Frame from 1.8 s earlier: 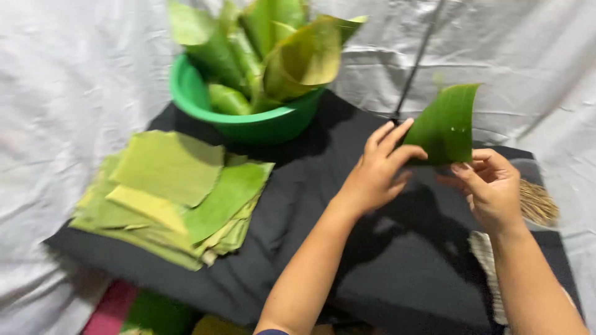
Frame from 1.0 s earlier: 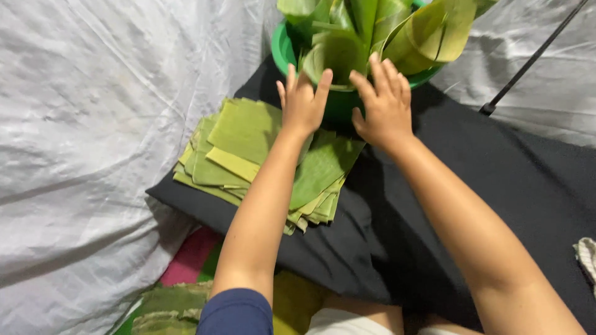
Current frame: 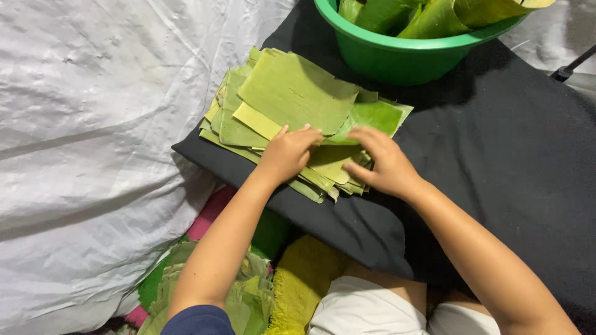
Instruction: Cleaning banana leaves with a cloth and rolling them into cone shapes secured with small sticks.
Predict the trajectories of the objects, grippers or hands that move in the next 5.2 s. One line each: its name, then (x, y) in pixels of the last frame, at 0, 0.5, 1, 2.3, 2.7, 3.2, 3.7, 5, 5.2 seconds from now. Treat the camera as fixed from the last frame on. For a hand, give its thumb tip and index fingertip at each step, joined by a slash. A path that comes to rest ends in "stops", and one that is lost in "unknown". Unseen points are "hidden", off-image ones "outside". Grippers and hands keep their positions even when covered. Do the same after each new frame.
large trimmed banana leaf: hidden hidden hidden (376, 146) (401, 151) (580, 234) (588, 247) stops
bunch of flat banana leaf pieces: (303, 104) (300, 113) (298, 102) (273, 115) (249, 114) stops
white checkered cloth: outside outside outside outside outside outside outside (507, 229) (499, 229)
left hand: (304, 151)/(323, 137) (324, 178)/(305, 161) (288, 125)/(279, 103) (306, 153)/(309, 151) (355, 192)/(380, 169) (440, 255)/(444, 244) (417, 220)/(430, 181) (410, 218)/(420, 183) (407, 218)/(415, 184)
right hand: (348, 167)/(347, 136) (346, 183)/(347, 162) (374, 134)/(377, 117) (391, 144)/(385, 133) (451, 154)/(453, 139) outside outside (444, 194)/(456, 174) (421, 209)/(443, 179)

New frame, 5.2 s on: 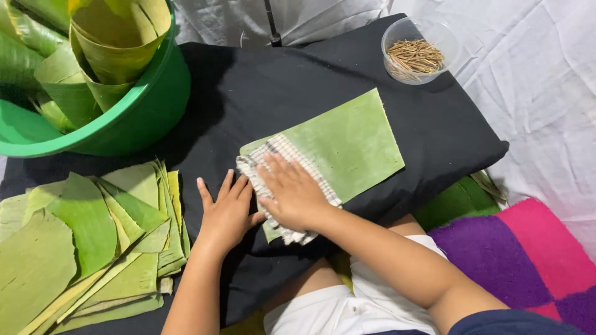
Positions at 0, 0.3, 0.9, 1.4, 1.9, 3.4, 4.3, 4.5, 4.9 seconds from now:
white checkered cloth: (287, 188) (365, 152) (272, 192) hidden hidden (341, 142) (333, 144) (339, 139) (259, 163)
right hand: (262, 202)/(260, 166) (342, 157)/(339, 132) (255, 177)/(252, 158) unknown

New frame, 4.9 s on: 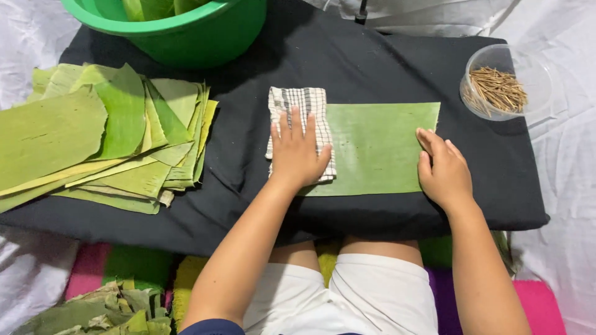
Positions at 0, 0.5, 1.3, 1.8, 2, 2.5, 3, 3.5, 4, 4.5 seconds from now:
white checkered cloth: (300, 132) (396, 135) (480, 169) (510, 189) (510, 189) (479, 169) (350, 151) (292, 141) (382, 146) (343, 160)
left hand: (328, 149)/(309, 118) (422, 152)/(407, 122) (287, 196)/(299, 172) (273, 121)/(279, 113) (276, 115)/(255, 78) (275, 178)/(268, 143) stops
right hand: (425, 155)/(424, 130) (421, 150)/(424, 127) (512, 184)/(500, 174) (452, 139)/(453, 135) (431, 125)/(437, 117) (460, 160)/(466, 148) (364, 133)/(359, 126) (271, 150)/(278, 120) (371, 133)/(378, 111) (310, 159)/(322, 124)

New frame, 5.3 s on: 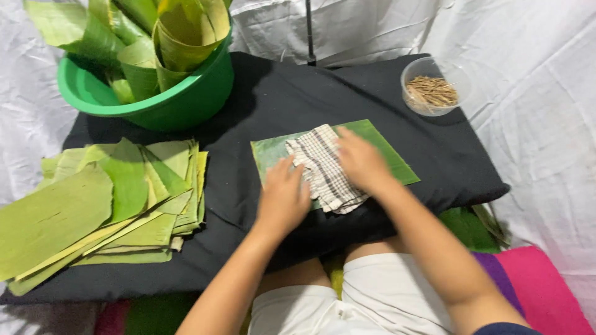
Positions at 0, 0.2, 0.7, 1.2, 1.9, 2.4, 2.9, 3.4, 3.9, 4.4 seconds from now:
large trimmed banana leaf: (333, 166) (333, 166) (333, 166) (333, 166) (333, 166) (333, 166) (323, 168) (315, 153) (321, 157) (316, 188)
white checkered cloth: (326, 169) (332, 168) (303, 176) (309, 163) (355, 151) (413, 150) (418, 148) stops
left hand: (306, 186)/(302, 167) (350, 167)/(322, 138) (334, 176)/(315, 150) (342, 163)/(323, 138) (309, 182)/(291, 156) (280, 178)/(257, 158) (278, 180)/(254, 145) (255, 166)/(256, 150) (246, 155)/(249, 162) (288, 192)/(279, 157)
right hand: (341, 151)/(335, 142) (380, 155)/(374, 145) (383, 156)/(375, 146) (381, 153)/(375, 144) (369, 165)/(372, 138) (444, 158)/(434, 143) (356, 148)/(357, 125) (352, 119)/(348, 110) (372, 164)/(386, 154) (364, 154)/(368, 118)

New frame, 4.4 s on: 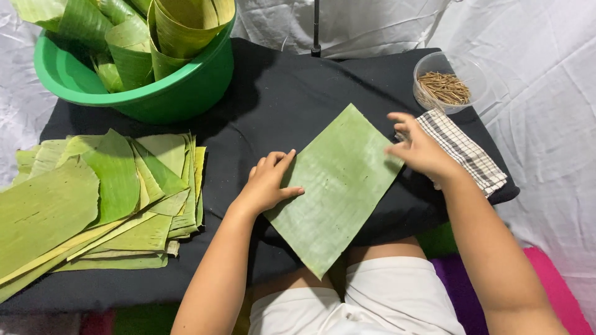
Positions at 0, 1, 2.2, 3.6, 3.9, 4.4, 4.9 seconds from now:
large trimmed banana leaf: (333, 188) (331, 165) (326, 163) (328, 173) (407, 125) outside outside
left hand: (302, 191)/(292, 152) (287, 175)/(286, 162) (310, 203)/(316, 151) (313, 170)/(323, 173) (331, 176)/(343, 194) (352, 83)/(381, 95) (358, 91)/(383, 97)
right hand: (386, 154)/(392, 115) (358, 168)/(389, 123) (361, 181)/(348, 148) (345, 188)/(342, 129) (359, 186)/(357, 122) (449, 86)/(453, 76) (414, 115)/(410, 108)

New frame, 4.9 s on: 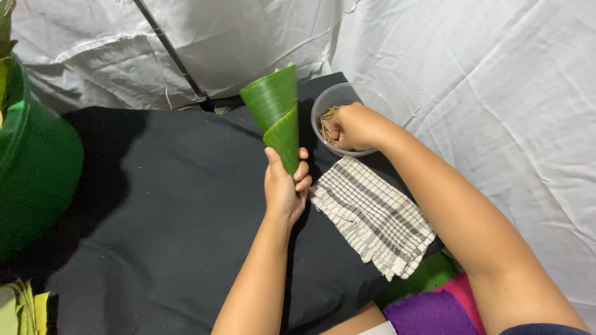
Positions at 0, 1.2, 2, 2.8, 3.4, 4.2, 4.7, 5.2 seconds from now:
large trimmed banana leaf: (278, 114) (268, 104) (289, 98) (274, 100) (277, 101) (308, 90) (288, 130) (266, 165)
small wooden stick: hidden (294, 143) (306, 134) (298, 134) (297, 137) hidden hidden hidden
left hand: (260, 146)/(294, 146) (255, 141)/(293, 145) (286, 140)/(299, 123) (272, 134)/(288, 137) (276, 135)/(291, 141) (294, 152)/(278, 119) (231, 135)/(244, 132) (248, 141)/(254, 128)
right hand: (342, 147)/(336, 139) (307, 135)/(316, 129) (312, 125)/(313, 123) (310, 131)/(310, 121) (302, 134)/(302, 131) (310, 138)/(369, 76) (307, 161)/(311, 154) (294, 177)/(283, 182)

